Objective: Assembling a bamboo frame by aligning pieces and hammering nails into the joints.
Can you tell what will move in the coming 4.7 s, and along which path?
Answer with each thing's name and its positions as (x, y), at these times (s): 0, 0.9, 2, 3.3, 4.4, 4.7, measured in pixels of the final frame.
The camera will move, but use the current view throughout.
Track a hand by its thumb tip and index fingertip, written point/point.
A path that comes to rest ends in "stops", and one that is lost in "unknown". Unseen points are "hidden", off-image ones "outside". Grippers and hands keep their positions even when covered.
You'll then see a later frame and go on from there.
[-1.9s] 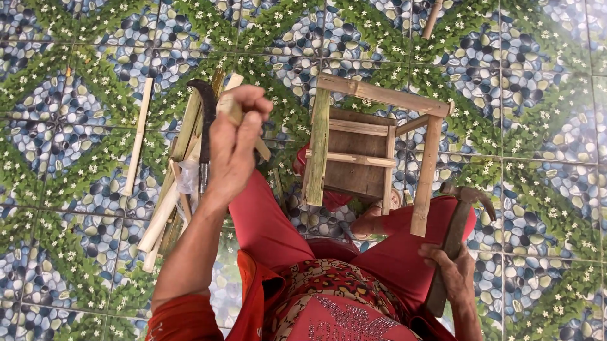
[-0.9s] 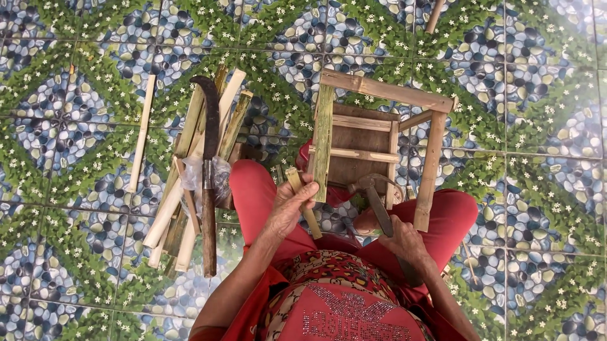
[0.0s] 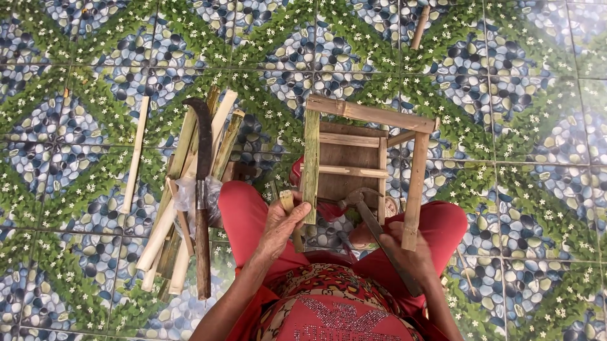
claw hammer: (381, 237) (382, 238) (382, 238) (382, 238) (372, 232) (366, 239)
short bamboo strip: (292, 220) (295, 216) (286, 221) (322, 156) (344, 156) (344, 156)
left hand: (308, 206)/(307, 206) (314, 204)/(309, 195) (308, 200)/(306, 195) (301, 157)/(296, 162) (305, 210)/(298, 186) (306, 209)/(295, 185)
right hand: (383, 239)/(392, 233) (413, 174)/(409, 173) (413, 176)/(409, 176) (456, 211)/(453, 205) (366, 244)/(377, 235) (358, 251)/(369, 240)

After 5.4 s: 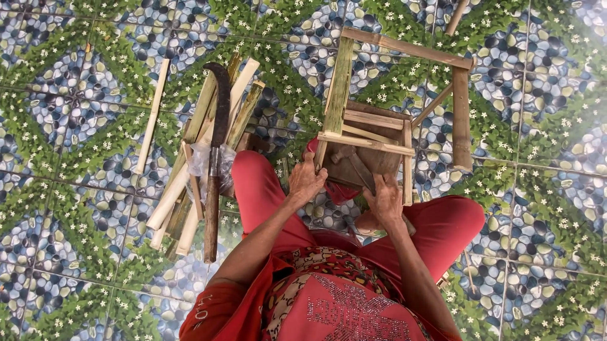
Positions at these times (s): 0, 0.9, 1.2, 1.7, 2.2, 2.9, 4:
bamboo frame: (393, 112) (395, 106) (394, 106) (395, 104) (393, 108) (393, 108) (362, 95)
claw hammer: (368, 182) (371, 169) (371, 161) stops
left hand: (324, 171)/(314, 155) (326, 170)/(314, 154) (326, 170)/(314, 153) (327, 171)/(316, 154) (327, 172)/(315, 156) (326, 172)/(315, 157) (310, 164)/(306, 148)
right hand: (365, 190)/(374, 177) (370, 165)/(380, 145) (378, 167)/(382, 148) (386, 157)/(395, 144) (400, 160)/(408, 157) (410, 150)/(407, 145) (415, 88)/(420, 82)

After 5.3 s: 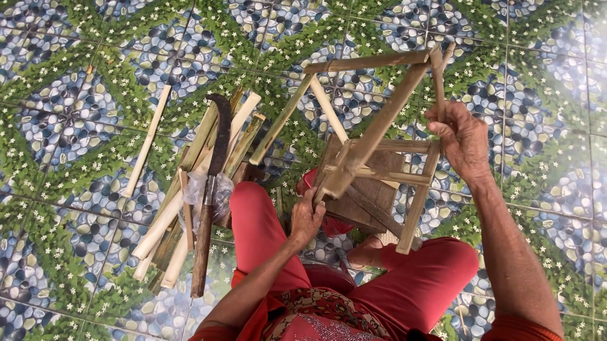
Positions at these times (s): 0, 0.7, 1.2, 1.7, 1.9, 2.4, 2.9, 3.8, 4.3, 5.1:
bamboo frame: (370, 140) (373, 151) (385, 151) (379, 166) (380, 168) (383, 163) (402, 129) (377, 126) (399, 118) (427, 122)
left hand: (322, 204)/(318, 188) (329, 213)/(324, 205) (339, 221)/(340, 207) (332, 216)/(329, 198) (330, 212)/(328, 195) (326, 215)/(322, 197) (299, 198)/(299, 195) (309, 72)/(303, 65) (384, 34)/(384, 20) (494, 71)/(539, 50)
right hand: (427, 122)/(431, 114) (440, 126)/(445, 112) (453, 128)/(463, 119) (451, 147)/(462, 136) (452, 151)/(463, 142) (450, 156)/(462, 150) (463, 141)/(466, 140) (428, 160)/(430, 163) (395, 162)/(398, 174) (375, 162)/(371, 156)

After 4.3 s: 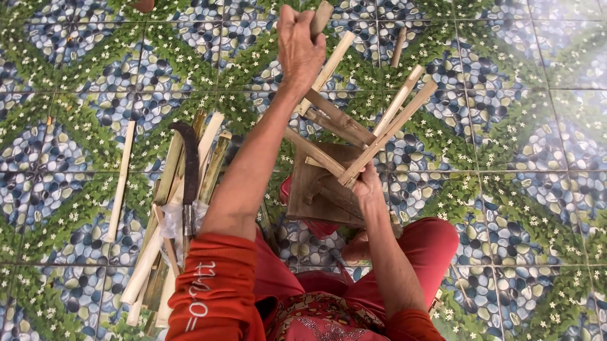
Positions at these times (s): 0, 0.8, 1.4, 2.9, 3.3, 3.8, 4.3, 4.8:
bamboo frame: (353, 112) (380, 110) (415, 132) (424, 144) stops
claw hammer: (345, 204) (345, 204) (345, 204) (344, 221) (371, 214) (361, 193) (366, 186) (368, 186)
left hand: (317, 35)/(313, 23) (428, 50)/(461, 24) (426, 111)/(436, 53) (386, 133)/(384, 123) (389, 131)/(387, 125) (388, 132)/(386, 120) stops
right hand: (362, 154)/(366, 165) (342, 158)/(337, 152) (345, 158)/(337, 152) (336, 246)/(341, 228) (366, 240)/(375, 227) (361, 218)/(367, 197) (362, 213)/(373, 192) (367, 212)/(375, 192)

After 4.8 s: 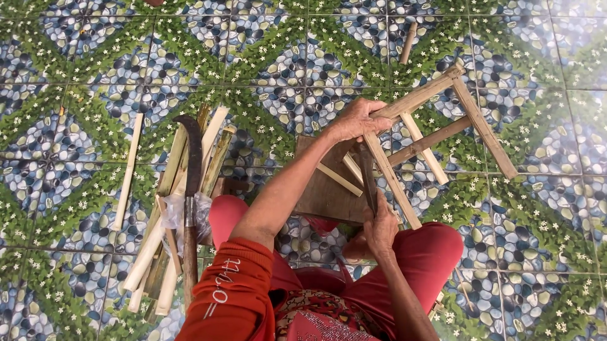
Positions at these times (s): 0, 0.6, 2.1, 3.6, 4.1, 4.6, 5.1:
bamboo frame: (425, 144) (422, 141) (421, 139) (424, 141) (425, 136) (399, 105) (336, 111)
claw hammer: (370, 184) (366, 187) (367, 187) (376, 195) (400, 205) (399, 219) (368, 244)
left hand: (391, 127)/(392, 115) (384, 107)/(385, 112) (383, 110)/(376, 121) (385, 111)/(384, 116) (400, 110)/(399, 108) (403, 76)/(399, 82) (351, 49)/(358, 58)
right hand: (368, 210)/(377, 190) (365, 212)/(374, 195) (366, 212)/(375, 190) (370, 217)/(385, 197) (391, 222)/(407, 206) (390, 240)/(401, 217) (364, 265)/(366, 263)

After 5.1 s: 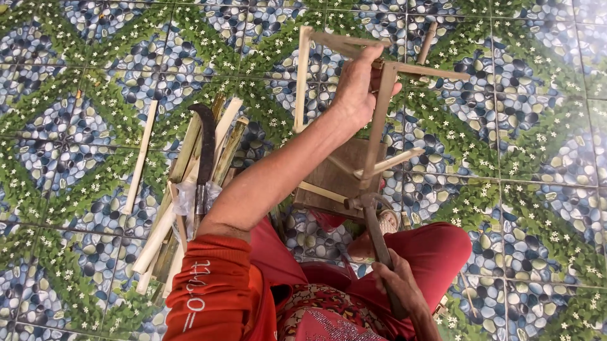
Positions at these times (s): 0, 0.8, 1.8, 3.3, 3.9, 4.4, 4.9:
bamboo frame: (356, 109) (363, 132) (358, 140) (400, 123) (364, 127) stops
left hand: (376, 47)/(382, 57) (349, 88)/(359, 90) (352, 94)/(352, 97) (327, 158)/(327, 147) (289, 151)/(303, 153) (290, 149)/(299, 154) (288, 154)/(303, 151)
right hand: (372, 265)/(374, 263) (407, 237)/(407, 235) (392, 184)/(399, 175) (455, 171)/(455, 164) (440, 165)/(422, 160) (447, 161)/(419, 160) (458, 174)/(404, 176)

